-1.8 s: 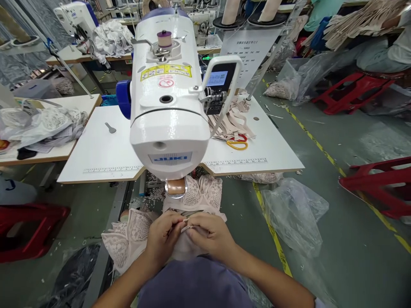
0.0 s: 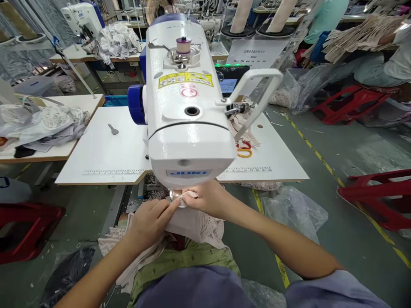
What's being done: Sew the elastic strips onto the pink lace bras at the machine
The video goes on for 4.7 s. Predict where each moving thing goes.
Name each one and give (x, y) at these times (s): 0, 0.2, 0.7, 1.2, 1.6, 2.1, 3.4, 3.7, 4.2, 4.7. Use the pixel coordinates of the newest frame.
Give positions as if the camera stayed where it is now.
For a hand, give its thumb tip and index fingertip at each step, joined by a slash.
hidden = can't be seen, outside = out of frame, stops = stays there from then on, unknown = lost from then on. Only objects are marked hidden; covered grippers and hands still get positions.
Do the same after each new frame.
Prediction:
pink lace bra: (189, 222) (188, 219) (184, 217) (195, 214) (198, 214) (194, 214) (151, 252) (164, 237) (175, 244) (179, 237)
left hand: (164, 209)/(179, 200) (165, 209)/(179, 198) (162, 203)/(178, 198) (173, 203)/(181, 197) (173, 205)/(181, 199) (170, 206)/(178, 204) (144, 229)/(149, 238) (156, 219)/(159, 225) (166, 224)/(173, 229) (175, 219)/(172, 230)
right hand: (186, 194)/(194, 203) (185, 195)/(187, 200) (191, 202)/(187, 189) (192, 186)/(185, 181) (189, 183)/(182, 181) (190, 185)/(183, 184) (157, 224)/(152, 214) (167, 223)/(168, 219) (174, 225)/(169, 214) (187, 212)/(182, 211)

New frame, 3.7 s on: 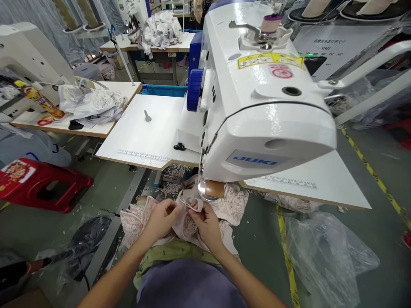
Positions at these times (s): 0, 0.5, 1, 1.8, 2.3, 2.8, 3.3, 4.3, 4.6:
pink lace bra: (186, 222) (197, 231) (200, 226) (217, 235) (209, 236) (206, 232) (202, 230) (215, 237) (232, 229)
red and yellow scissors: (294, 154) (294, 154) (294, 154) (280, 198) (226, 232) (228, 238) (221, 233) (280, 163) (280, 163)
left hand: (181, 204)/(182, 210) (192, 210)/(196, 217) (199, 208)/(194, 218) (204, 208)/(204, 220) (205, 212)/(206, 223) (201, 206)/(200, 219) (199, 205)/(197, 218) (217, 221)/(212, 228) (218, 203)/(216, 218)
right hand: (190, 210)/(191, 207) (197, 214)/(193, 202) (210, 206)/(205, 203) (274, 204)/(274, 197) (224, 240)/(220, 223) (227, 251)/(224, 232) (220, 240)/(216, 225) (219, 222)/(206, 214) (232, 192)/(232, 194)

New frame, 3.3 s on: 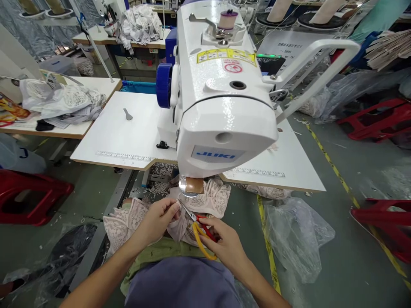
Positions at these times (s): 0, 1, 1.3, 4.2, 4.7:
pink lace bra: (183, 228) (195, 233) (209, 223) (203, 213) (204, 216)
red and yellow scissors: (199, 228) (249, 159) stops
left hand: (179, 203)/(178, 217) (197, 217)/(192, 224) (196, 200)/(195, 214) (189, 190)/(193, 192) (186, 193)/(189, 190)
right hand: (202, 235)/(198, 221) (199, 218)/(188, 211) (209, 188)/(210, 190) unknown

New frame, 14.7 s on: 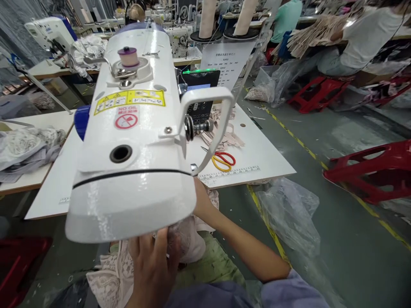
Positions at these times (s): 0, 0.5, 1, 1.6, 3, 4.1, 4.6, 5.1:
pink lace bra: (186, 241) (177, 245) (176, 242) (190, 257) (166, 270) hidden hidden (167, 269)
left hand: (174, 238)/(169, 219) (154, 223)/(156, 211) (154, 229)/(153, 224) (158, 246)/(159, 240) (151, 254)/(149, 265) unknown
right hand: (176, 186)/(175, 185) (181, 217)/(185, 211) (177, 217)/(182, 211) (183, 223)/(182, 215) (191, 253)/(191, 251) unknown

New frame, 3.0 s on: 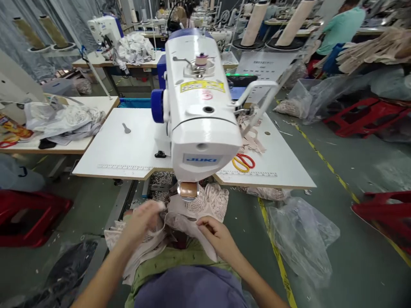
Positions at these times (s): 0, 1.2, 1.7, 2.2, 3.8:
pink lace bra: (180, 229) hidden hidden (182, 226) (181, 217)

